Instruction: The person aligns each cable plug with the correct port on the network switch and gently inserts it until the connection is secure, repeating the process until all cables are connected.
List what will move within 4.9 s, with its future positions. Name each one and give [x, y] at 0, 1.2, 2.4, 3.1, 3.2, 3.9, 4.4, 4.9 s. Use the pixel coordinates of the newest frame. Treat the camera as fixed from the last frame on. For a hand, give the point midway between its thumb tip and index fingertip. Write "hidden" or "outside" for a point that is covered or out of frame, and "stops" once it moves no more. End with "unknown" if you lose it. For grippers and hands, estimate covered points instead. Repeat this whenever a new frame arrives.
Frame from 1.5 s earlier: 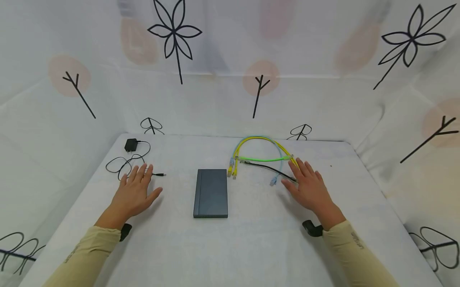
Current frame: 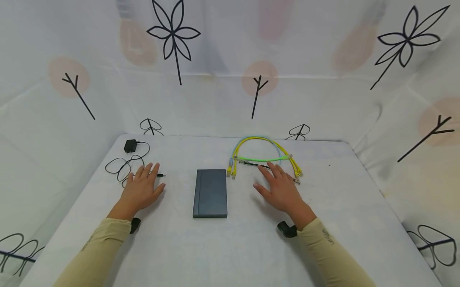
black power adapter with cord: [129, 162] [129, 162] [129, 162] [128, 162] [128, 162] [128, 162] [131, 170] [133, 171]
left hand: [166, 175] [165, 175] [166, 179] [168, 177] [168, 176] [169, 180] [176, 187] [180, 193]
right hand: [263, 177] [239, 189] [219, 200] [208, 206] [207, 207] [201, 208] stops

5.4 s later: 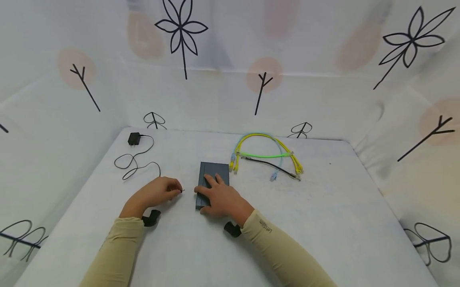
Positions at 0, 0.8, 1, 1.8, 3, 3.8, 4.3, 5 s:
left hand: [186, 193] [191, 196] [191, 198] [193, 203] [195, 204] stops

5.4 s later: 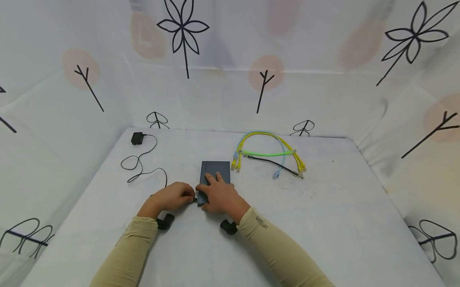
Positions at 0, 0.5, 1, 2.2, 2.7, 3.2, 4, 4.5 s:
left hand: [200, 199] [200, 200] [197, 198] [225, 189] stops
right hand: [204, 198] [203, 198] [201, 197] [220, 196] [221, 197] [222, 198] [234, 179] [248, 167]

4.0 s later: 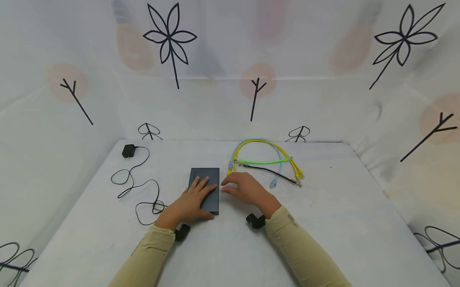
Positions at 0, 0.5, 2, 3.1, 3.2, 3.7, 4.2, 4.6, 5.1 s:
black ethernet cable: [272, 171] [272, 171] [272, 178] [271, 184] [271, 184] [268, 187] [262, 192] [257, 195] [254, 198]
right hand: [228, 190] [243, 176] [255, 177] [255, 181] [254, 182] [249, 184] [244, 191] [240, 196] [237, 200]

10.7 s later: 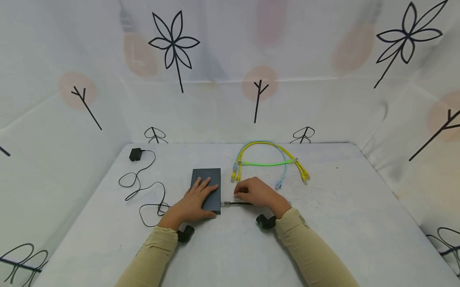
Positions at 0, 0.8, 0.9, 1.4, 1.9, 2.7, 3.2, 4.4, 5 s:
green ethernet cable: [267, 164] [267, 164] [267, 164] [267, 164] [267, 164] [267, 164] [268, 165] [269, 174] [266, 176]
right hand: [241, 198] [247, 186] [247, 184] [250, 177] [253, 171] [256, 169] [256, 170] [258, 179] [253, 180]

